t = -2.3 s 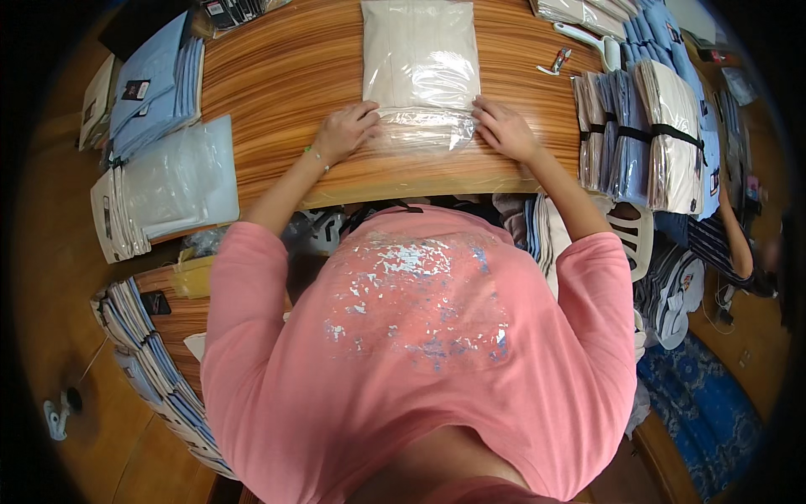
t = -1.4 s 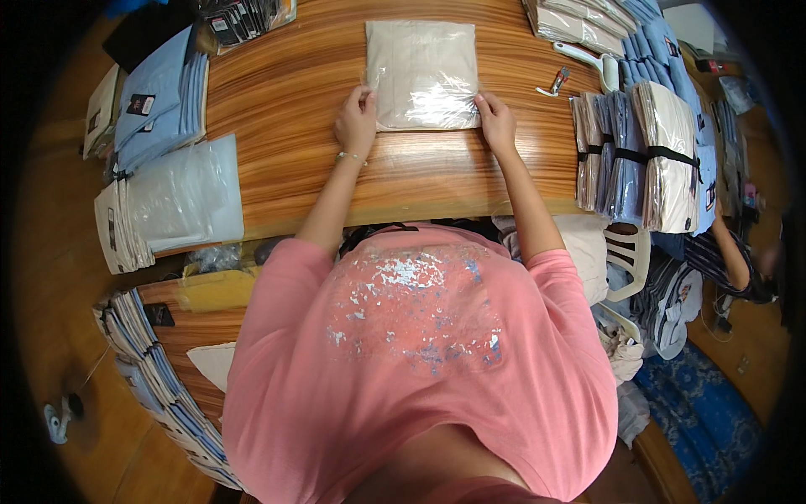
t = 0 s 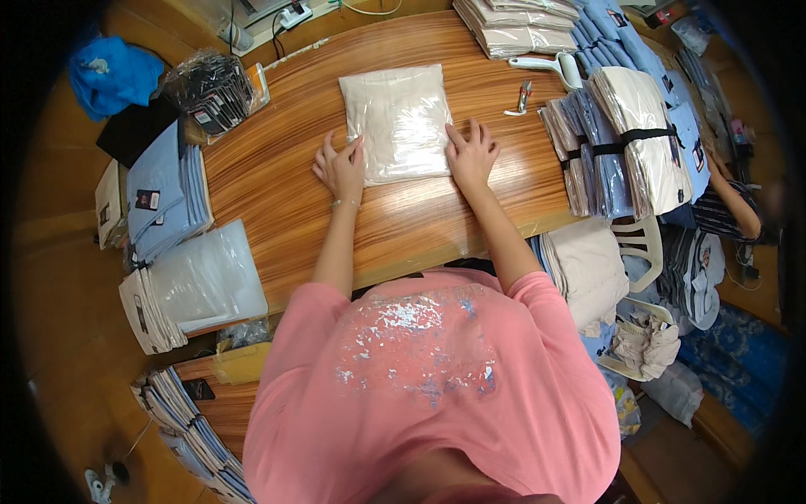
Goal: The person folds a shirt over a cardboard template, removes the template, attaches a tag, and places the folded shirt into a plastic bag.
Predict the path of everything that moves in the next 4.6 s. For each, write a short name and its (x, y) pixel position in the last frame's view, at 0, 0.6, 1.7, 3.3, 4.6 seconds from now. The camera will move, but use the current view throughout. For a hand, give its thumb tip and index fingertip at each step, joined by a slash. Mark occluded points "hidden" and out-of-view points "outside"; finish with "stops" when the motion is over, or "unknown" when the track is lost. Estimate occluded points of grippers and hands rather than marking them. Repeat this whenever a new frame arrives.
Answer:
cream shirt packed in clear plastic bag: (398, 123) (397, 123) (403, 110) (302, 200) (85, 202)
left hand: (359, 145)/(359, 137) (355, 149)/(342, 129) (393, 88)/(384, 76) (295, 214)/(293, 194) (188, 119)/(139, 117)
right hand: (451, 144)/(449, 126) (450, 138)/(450, 118) (398, 92)/(398, 77) (371, 121)/(358, 127) (299, 178)/(298, 162)

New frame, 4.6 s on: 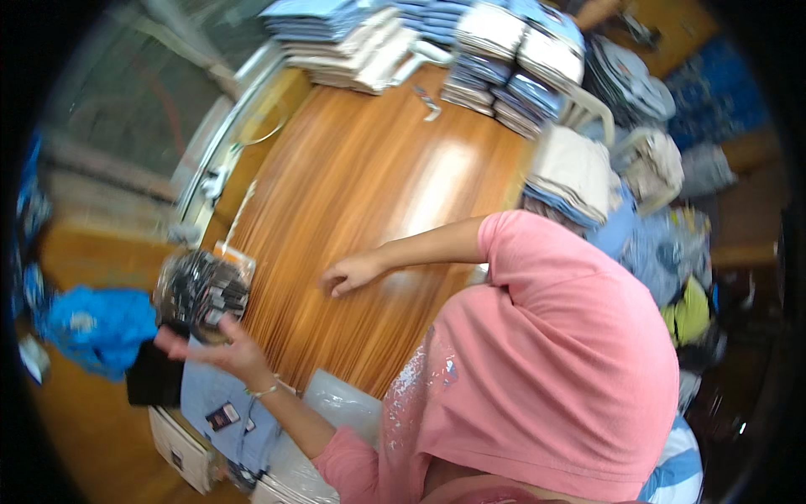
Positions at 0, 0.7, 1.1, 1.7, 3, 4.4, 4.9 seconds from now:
cream long-sleeved shirt: (573, 168) (573, 168) (573, 176) (593, 157) (625, 155) (624, 161) (577, 184)
left hand: (221, 315)/(173, 342) (590, 178)/(587, 165) (578, 156)/(579, 153) (608, 128)/(607, 127) (625, 136)/(624, 131) (625, 146)/(626, 136) (565, 170)/(554, 160)
right hand: (341, 298)/(326, 289) (589, 179)/(588, 179) (581, 159)/(581, 161) (598, 151)/(599, 152) (641, 143)/(639, 140) (638, 165)/(636, 161) (589, 169)/(584, 163)

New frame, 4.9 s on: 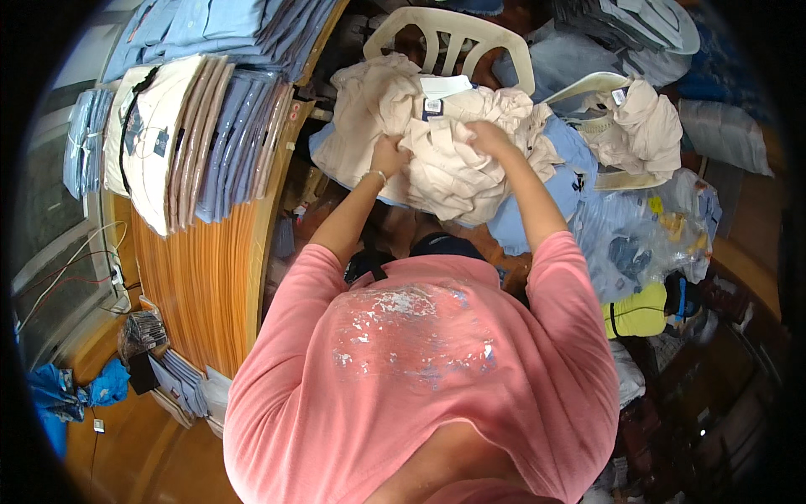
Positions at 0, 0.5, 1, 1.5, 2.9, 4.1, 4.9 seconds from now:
cream long-sleeved shirt: (447, 157) (483, 73) (427, 160) (272, 251) (177, 287) (207, 326) (210, 291)
left hand: (410, 148)/(398, 133) outside (356, 220)/(362, 205) (186, 315)/(191, 308) (195, 353)/(191, 353) (215, 363)/(217, 353) (190, 327)/(193, 324)
right hand: (470, 134)/(466, 122) (686, 67)/(702, 70) (525, 245)/(528, 233) (617, 61)/(615, 45) (157, 258)/(151, 251) (190, 298)/(183, 295) (139, 259)/(138, 251)

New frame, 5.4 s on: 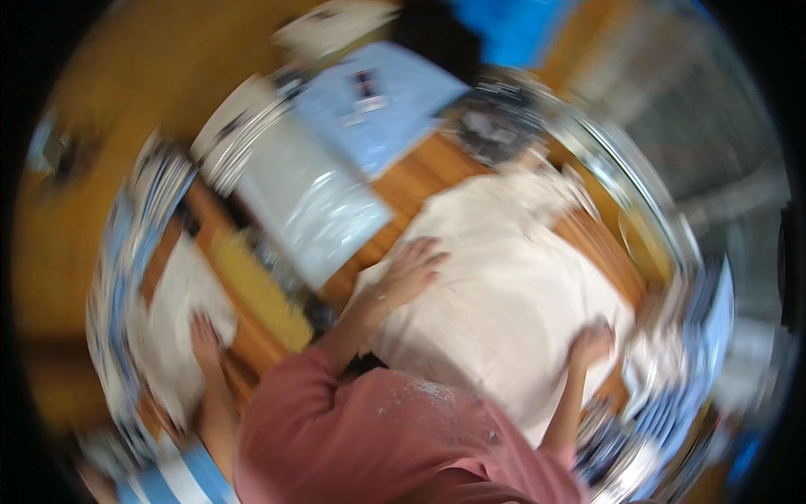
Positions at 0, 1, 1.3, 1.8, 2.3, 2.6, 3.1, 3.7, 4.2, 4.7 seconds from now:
cream long-sleeved shirt: (497, 296) (503, 302) (494, 293) (488, 290) (488, 294) (499, 309) (497, 311) (513, 315) stops
left hand: (434, 271)/(446, 255) (393, 254)/(400, 239) (387, 246)/(399, 222) (372, 256)/(368, 242) (376, 241)/(366, 231) (439, 243)/(441, 216) (450, 247)/(459, 227) (326, 255)/(324, 244) (318, 226)/(321, 210) (302, 179)/(301, 168)
right hand: (593, 324)/(608, 322) (560, 378)/(577, 373) (559, 378)/(576, 373) (614, 456)/(597, 428) (563, 357)/(581, 351) (578, 351)/(590, 347) (578, 375)/(598, 368) (569, 383)/(589, 374) (421, 333)/(420, 318) (327, 227)/(325, 215)

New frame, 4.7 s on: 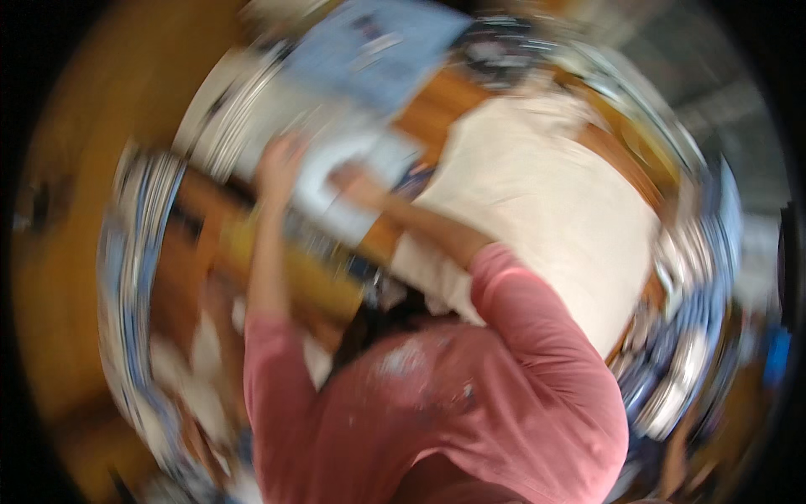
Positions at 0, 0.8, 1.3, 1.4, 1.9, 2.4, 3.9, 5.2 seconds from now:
cardboard folding template: hidden (516, 243) (528, 244) (530, 247) (510, 236) (501, 234) (498, 232) (507, 231)
left hand: (300, 153)/(295, 144) (445, 198)/(451, 176) (449, 157)/(455, 137) (441, 171)/(444, 150) (430, 180)/(430, 161) (389, 226)/(384, 204) (415, 232)/(412, 211) (421, 223)/(419, 203)
right hand: (331, 202)/(326, 190) (558, 252)/(553, 245) (562, 266)/(566, 255) (566, 271)/(570, 258) (557, 265)/(563, 249) (537, 257)/(538, 245) (536, 255)/(535, 251) (543, 248)/(549, 233)

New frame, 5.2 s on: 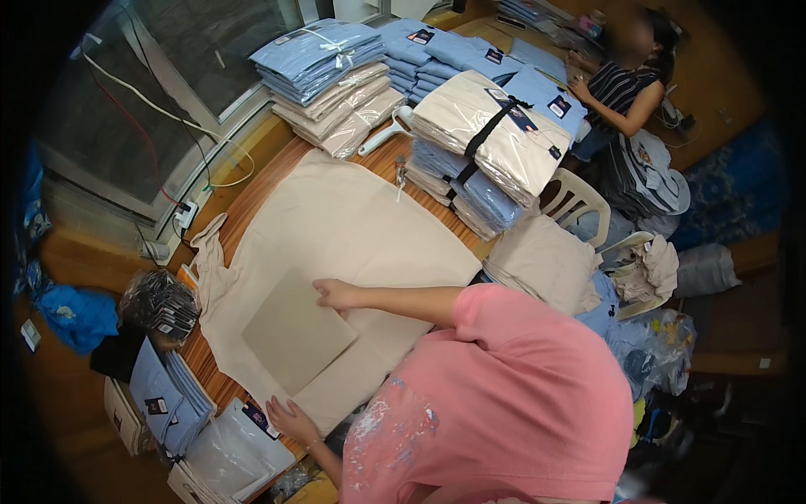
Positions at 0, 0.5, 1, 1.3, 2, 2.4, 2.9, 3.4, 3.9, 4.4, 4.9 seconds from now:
cream long-sleeved shirt: (334, 277) (334, 277) (334, 277) (334, 277) (334, 277) (334, 277) (334, 277) (334, 277) (340, 290) (334, 298) (311, 284)
cardboard folding template: (300, 331) (286, 359) (273, 369) (275, 367) (269, 372) stops
left hand: (282, 403)/(267, 399) (278, 430)/(269, 428) (304, 392)/(283, 386) (306, 391)/(286, 386) (263, 408)/(258, 408) (254, 404)/(254, 406) (245, 418)/(250, 414) (383, 434)/(389, 433) (348, 394)/(352, 379) (347, 436)/(358, 434) (256, 389)/(238, 384)
right hand: (316, 304)/(310, 287) (313, 311)/(306, 297) (294, 323)/(282, 300) (297, 326)/(284, 315) (375, 242)/(372, 233) (398, 246)/(397, 241) (383, 200)/(383, 189) (473, 281)/(491, 279) (486, 253)/(482, 251) (481, 246)/(487, 253) (408, 190)/(399, 194)

